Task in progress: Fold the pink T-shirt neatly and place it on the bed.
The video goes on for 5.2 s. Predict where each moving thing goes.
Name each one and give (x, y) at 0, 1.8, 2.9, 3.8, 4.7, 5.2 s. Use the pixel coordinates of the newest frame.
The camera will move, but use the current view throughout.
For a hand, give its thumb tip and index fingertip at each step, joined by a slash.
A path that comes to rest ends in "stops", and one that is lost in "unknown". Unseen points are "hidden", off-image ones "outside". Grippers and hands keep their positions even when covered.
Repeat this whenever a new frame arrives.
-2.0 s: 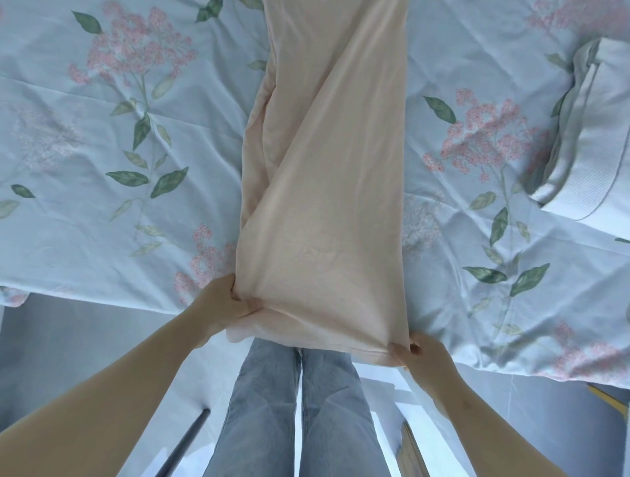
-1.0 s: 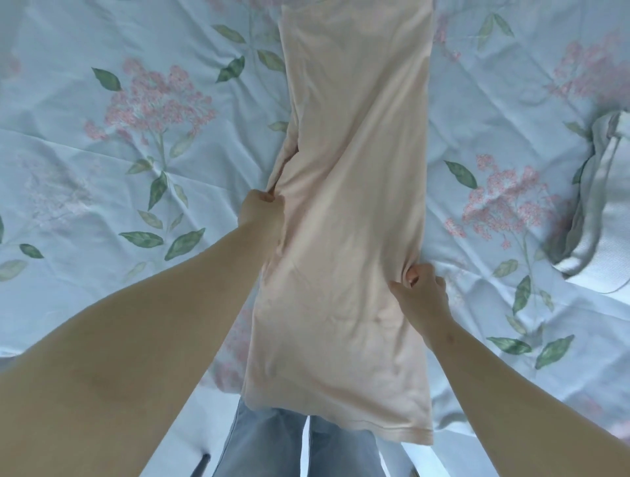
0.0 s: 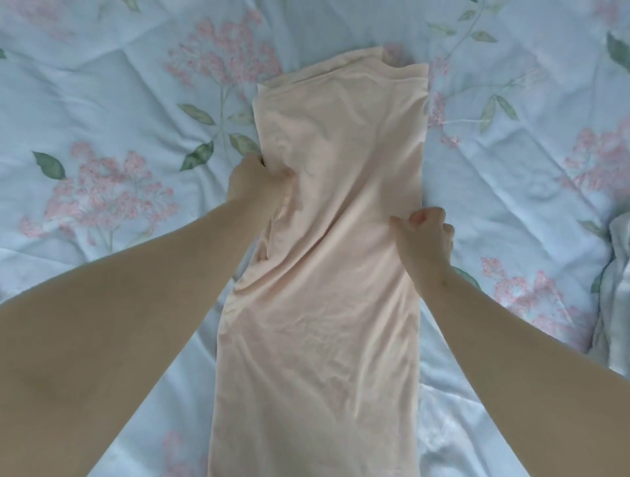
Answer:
pink T-shirt: (333, 270) (331, 232) (326, 408) (323, 416) (324, 426) (324, 428)
left hand: (285, 165)/(275, 172) (274, 61)/(271, 61) outside outside outside (265, 322)/(251, 297)
right hand: (395, 218)/(411, 217) (427, 67)/(424, 62) outside outside outside (397, 335)/(421, 320)

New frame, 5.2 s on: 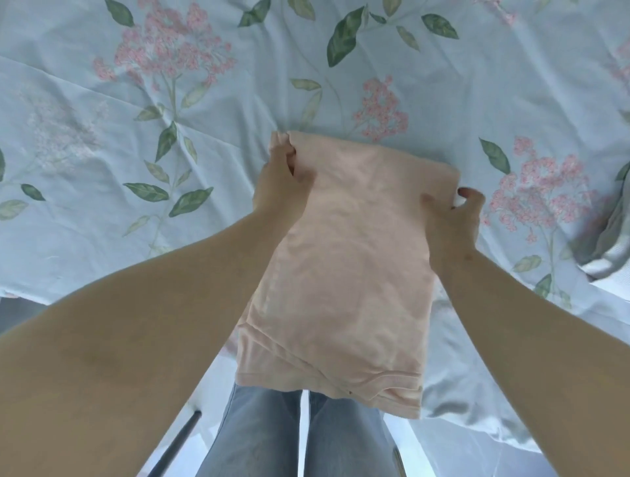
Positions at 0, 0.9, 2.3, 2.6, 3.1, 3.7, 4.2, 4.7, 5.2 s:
pink T-shirt: (349, 270) (370, 135) (353, 194) (355, 197) (432, 253) outside outside outside outside
folded white clothes: (614, 251) (614, 251) (614, 251) (614, 251) (614, 251) (614, 251) (614, 251) outside outside
left hand: (309, 168)/(296, 150) outside (333, 182)/(322, 147) (313, 164)/(273, 166) (373, 172)/(363, 166) outside outside/(624, 182) outside outside
right hand: (426, 195)/(448, 189) (482, 24)/(501, 12) (378, 185)/(400, 154) (412, 186)/(439, 190) (558, 251)/(558, 260) outside outside outside outside

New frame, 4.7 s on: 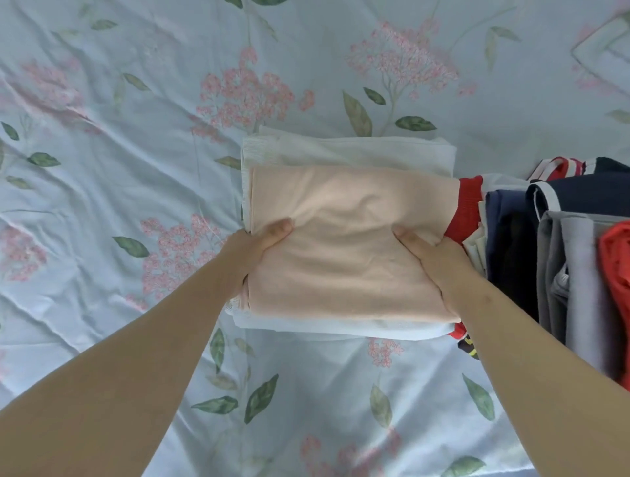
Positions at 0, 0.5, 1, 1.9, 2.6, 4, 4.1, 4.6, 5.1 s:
pink T-shirt: (349, 243) (340, 259) (165, 359) outside outside outside outside outside outside
folded white clothes: (346, 152) (344, 165) (241, 424) outside outside outside outside outside outside
left hand: (299, 223)/(282, 234) (273, 248)/(266, 249) outside unknown
right hand: (391, 223)/(407, 229) (383, 259)/(388, 258) outside unknown

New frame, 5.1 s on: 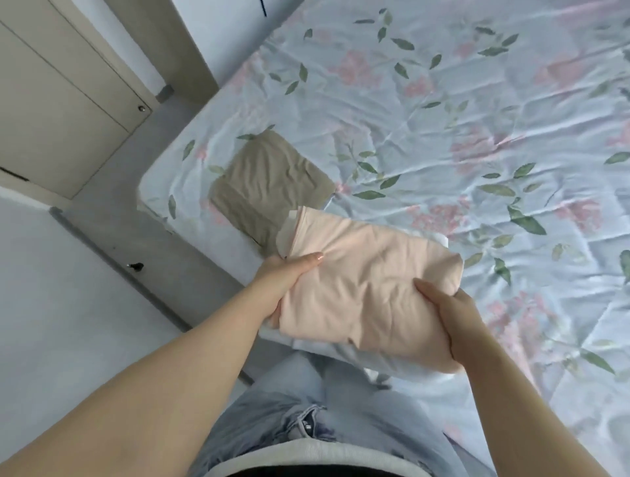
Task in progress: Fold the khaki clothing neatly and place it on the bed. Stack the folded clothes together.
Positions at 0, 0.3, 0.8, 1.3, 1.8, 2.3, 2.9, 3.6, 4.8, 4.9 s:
pink T-shirt: (369, 288) (382, 271) (387, 269) (423, 291) stops
folded white clothes: (359, 357) (355, 327) (410, 216) (426, 219) stops
folded khaki clothing: (268, 187) (268, 187) (268, 187) (276, 188) (277, 192) (287, 191) (384, 254) (352, 224) (264, 187) (264, 187)
left hand: (322, 249)/(304, 258) (347, 200)/(334, 203) (332, 216)/(323, 214) (264, 176)/(247, 162) (263, 170)/(261, 173) (272, 166)/(273, 164) (362, 211)/(341, 204) (333, 178)/(331, 188) (265, 189)/(278, 177) (287, 185)/(302, 173)
right hand: (415, 278)/(420, 281) (420, 252)/(429, 258) (394, 248)/(409, 248) (293, 201)/(308, 213) (285, 191)/(296, 198) (306, 185)/(319, 180) (416, 258)/(439, 274) (380, 230)/(392, 233) (278, 201)/(298, 188) (309, 197)/(331, 185)

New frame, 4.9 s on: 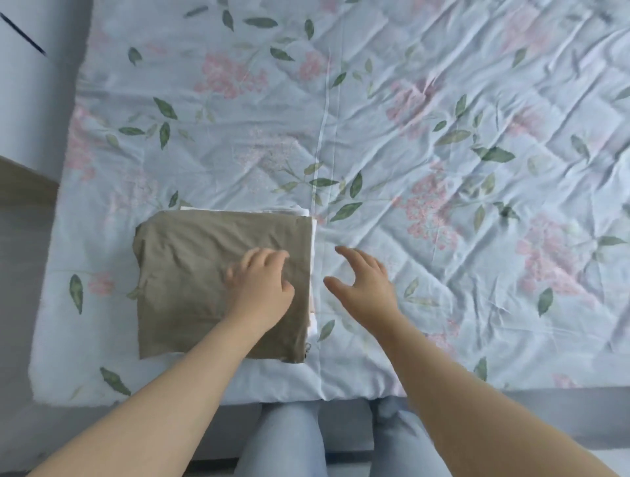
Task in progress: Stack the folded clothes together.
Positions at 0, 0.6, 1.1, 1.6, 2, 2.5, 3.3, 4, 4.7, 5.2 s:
left hand: (284, 275)/(286, 246) outside outside outside outside outside outside outside outside outside
right hand: (327, 274)/(335, 241) outside outside outside outside outside outside outside outside outside

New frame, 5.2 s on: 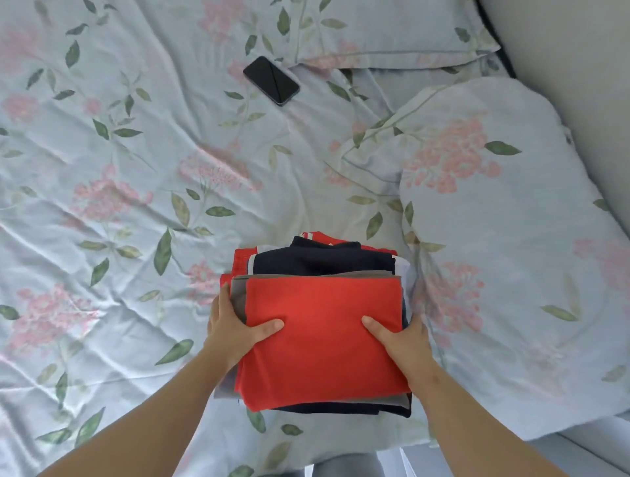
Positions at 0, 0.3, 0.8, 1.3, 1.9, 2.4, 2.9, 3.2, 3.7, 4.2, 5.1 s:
stack of red, grey and navy folded clothes: (323, 334) (319, 327) (320, 325) (320, 321) (319, 328) (237, 400) outside outside outside outside outside
left hand: (285, 323)/(232, 280) (277, 305)/(244, 278) (272, 306)/(252, 280) (267, 299)/(262, 277) (256, 306)/(255, 281) outside/(89, 336) unknown
right hand: (357, 313)/(406, 308) (352, 298)/(386, 296) (355, 299)/(373, 284) (353, 298)/(366, 286) (359, 307)/(369, 286) (311, 366)/(333, 288) outside/(92, 407) outside unknown

